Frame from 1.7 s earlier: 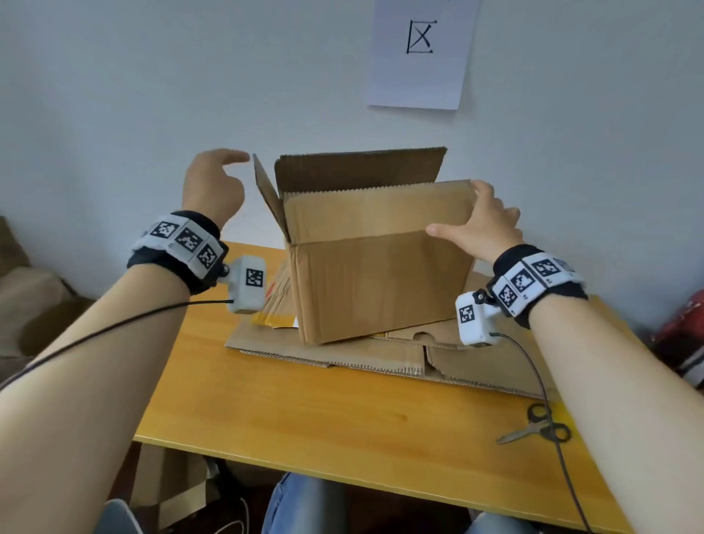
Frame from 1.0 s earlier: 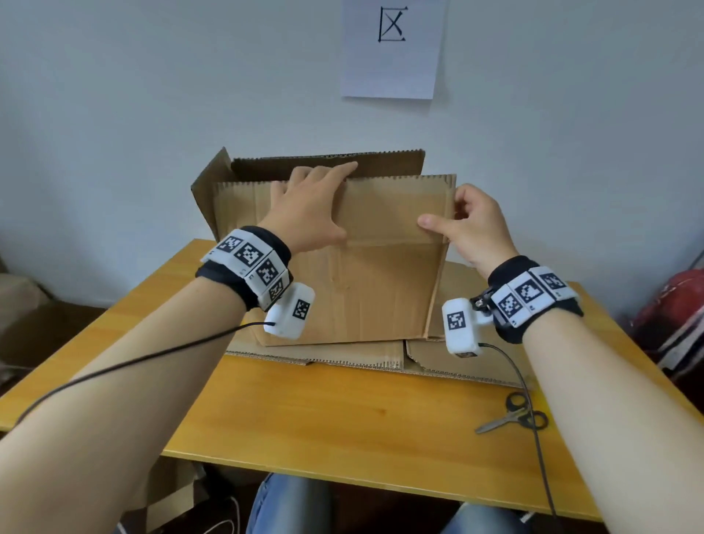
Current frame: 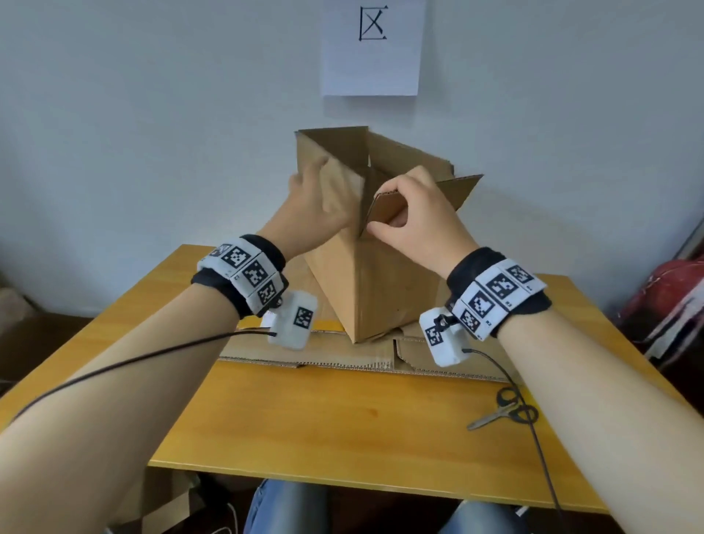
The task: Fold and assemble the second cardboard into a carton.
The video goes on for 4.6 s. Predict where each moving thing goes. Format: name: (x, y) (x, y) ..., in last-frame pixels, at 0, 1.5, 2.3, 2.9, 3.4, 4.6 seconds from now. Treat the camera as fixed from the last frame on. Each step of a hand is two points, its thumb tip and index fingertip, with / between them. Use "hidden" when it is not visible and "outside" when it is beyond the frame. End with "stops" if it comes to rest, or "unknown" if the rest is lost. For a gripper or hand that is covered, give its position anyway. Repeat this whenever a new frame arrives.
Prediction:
large plain cardboard carton: (376, 237) (193, 203) (172, 236) stops
left hand: (343, 216)/(326, 162) (88, 182)/(91, 173) (52, 220)/(55, 214) (219, 314)/(209, 320) (346, 331)/(348, 342) (325, 336)/(331, 338)
right hand: (367, 224)/(379, 196) (251, 248)/(249, 253) (264, 255)/(255, 262) (282, 294)/(275, 298) (405, 337)/(401, 341) (411, 342)/(415, 320)

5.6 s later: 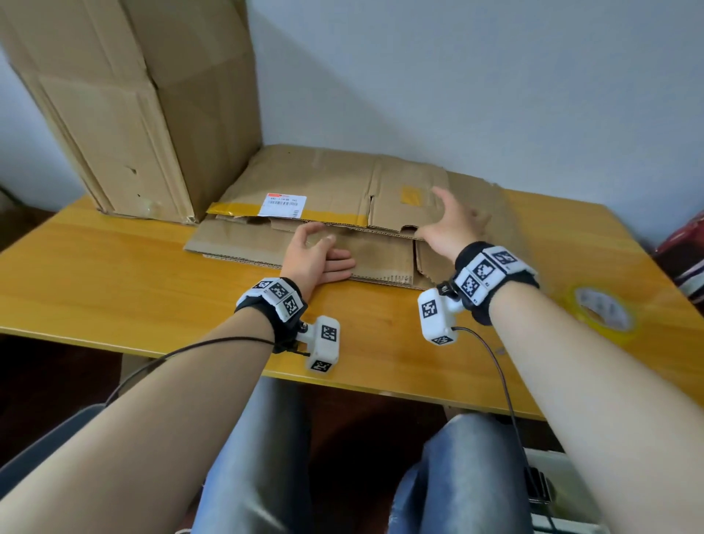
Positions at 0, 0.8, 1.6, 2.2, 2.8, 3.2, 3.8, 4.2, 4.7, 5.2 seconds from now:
cardboard carton with white label and yellow tape strip: (336, 193) (330, 187) (423, 178) (448, 192) (439, 189) (443, 186) (437, 169) (441, 168) (444, 164) (446, 158)
left hand: (333, 238)/(326, 225) (333, 237)/(311, 218) (325, 180)/(274, 185) (372, 153)/(329, 144) (382, 109)/(349, 151) (394, 125)/(367, 150) (402, 120)/(381, 136) (423, 125)/(391, 127) (442, 124)/(428, 107) (471, 122)/(468, 85)
right hand: (422, 232)/(435, 187) (394, 195)/(393, 189) (560, 178)/(559, 210) (587, 199)/(579, 231) (558, 194)/(570, 188) (556, 204)/(553, 198) (528, 186)/(536, 185) (531, 185)/(538, 184) (527, 185)/(533, 188) (493, 185)/(497, 178)

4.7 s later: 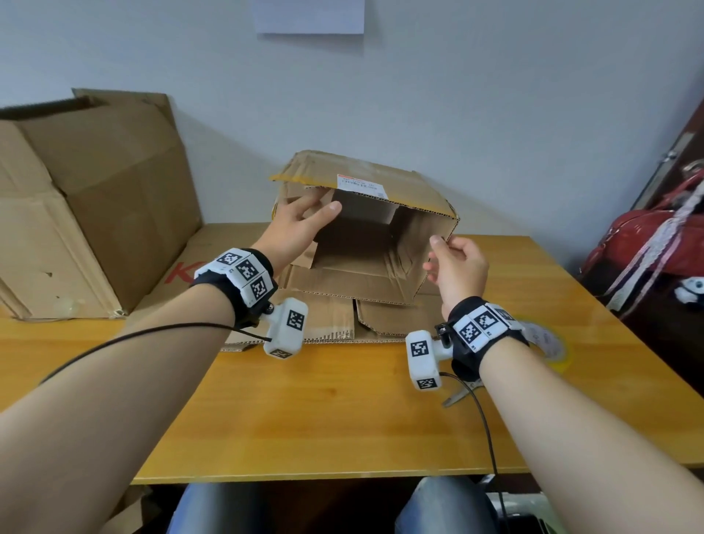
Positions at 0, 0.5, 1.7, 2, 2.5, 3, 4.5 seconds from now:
cardboard carton with white label and yellow tape strip: (365, 226) (366, 221) (348, 230) (346, 222) (354, 213) (339, 192) (350, 234)
left hand: (341, 200)/(333, 183) (365, 196)/(360, 164) (287, 226)/(263, 252) (279, 219)/(259, 234) (288, 166)/(280, 197) (267, 221)/(257, 202) (271, 147)/(280, 198)
right hand: (436, 239)/(441, 241) (407, 243)/(410, 235) (421, 241)/(420, 242) (411, 244)/(416, 247) (409, 220)/(423, 188) (409, 225)/(417, 203) (462, 175)/(457, 162)

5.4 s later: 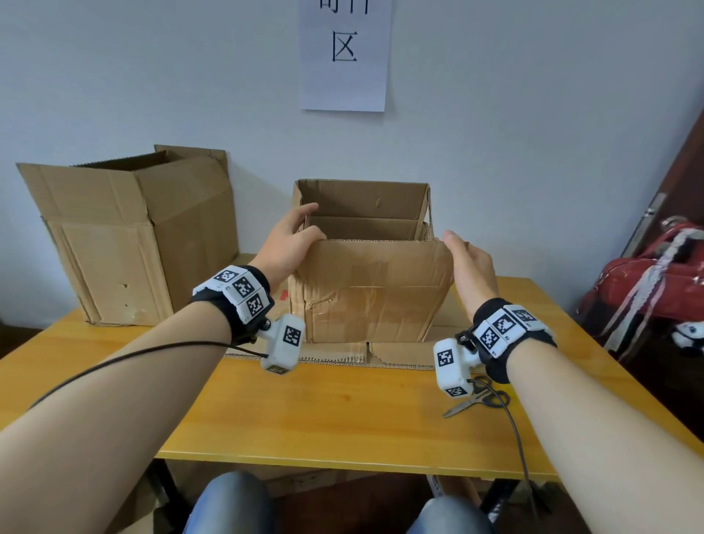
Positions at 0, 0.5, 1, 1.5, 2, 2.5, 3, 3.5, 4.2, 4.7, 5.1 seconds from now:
cardboard carton with white label and yellow tape strip: (368, 264) (371, 267) (350, 272) (347, 277) (346, 281) (356, 280) (360, 278) (359, 284) (352, 292) (359, 294) (395, 291)
left hand: (322, 230)/(320, 201) (338, 205)/(337, 201) (288, 191)/(310, 196) (325, 253)/(322, 250) (319, 251)/(326, 192) (347, 199)/(364, 181) (409, 190)/(403, 182) (396, 224)/(387, 234) (350, 247)/(337, 245) (363, 282)/(351, 251) (348, 272)/(373, 267)
right hand: (448, 232)/(442, 259) (366, 227)/(362, 237) (386, 247)/(405, 257) (376, 247)/(393, 255) (369, 254)/(372, 226) (394, 239)/(382, 242) (416, 254)/(401, 271) (397, 269)/(385, 267) (367, 275)/(357, 262) (385, 308)/(362, 286) (366, 306)/(350, 307)

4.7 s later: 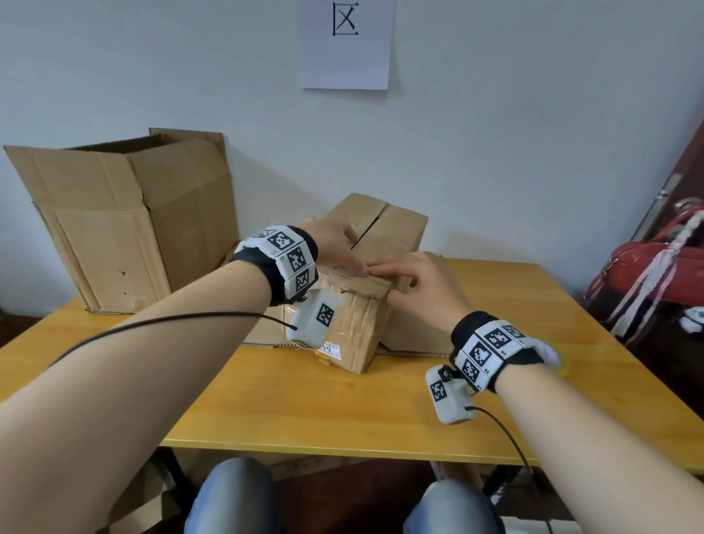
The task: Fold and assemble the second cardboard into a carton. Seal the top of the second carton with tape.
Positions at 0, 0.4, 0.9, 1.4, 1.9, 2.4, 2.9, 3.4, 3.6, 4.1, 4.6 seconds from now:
cardboard carton with white label and yellow tape strip: (363, 281) (400, 277) (397, 280) stops
yellow packing tape roll: (547, 357) (547, 357) (532, 362) (521, 365) (539, 288) (411, 185) (393, 206) (389, 207) (389, 206) (388, 206) (384, 203)
left hand: (367, 267)/(354, 237) (351, 257)/(377, 252) (347, 271)/(371, 247) (377, 275)/(369, 239) (397, 240)/(387, 243) (375, 178)/(378, 186) (386, 193)/(386, 214) (384, 192)/(386, 218) (388, 199)/(388, 217) (388, 198)/(389, 211) (382, 190)/(361, 187)
right hand: (390, 294)/(366, 273) (370, 292)/(354, 294) (436, 265)/(414, 273) (505, 348)/(509, 347) (539, 282)/(532, 290) (405, 181)/(401, 184) (393, 193)/(388, 208) (384, 209)/(385, 206) (390, 198)/(386, 206) (391, 206)/(384, 199) (395, 202)/(382, 193)

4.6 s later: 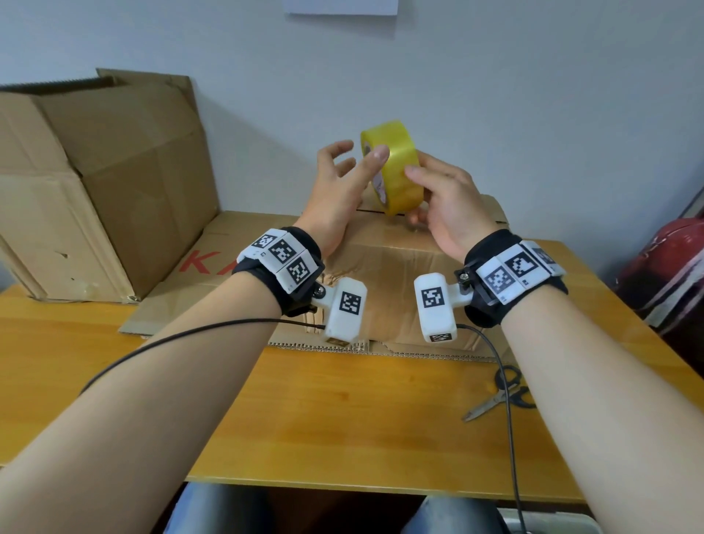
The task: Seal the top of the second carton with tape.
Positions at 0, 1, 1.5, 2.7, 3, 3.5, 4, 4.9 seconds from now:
left hand: (389, 149)/(361, 146) (404, 167)/(365, 148) (399, 165)/(364, 150) (394, 160)/(364, 151) (397, 160)/(363, 151) (402, 160)/(365, 152) (414, 175)/(366, 150) (411, 170)/(364, 151)
right hand: (405, 167)/(389, 154) (428, 182)/(403, 163) (427, 180)/(403, 163) (427, 176)/(405, 161) (426, 184)/(402, 158) (424, 177)/(405, 160) stops

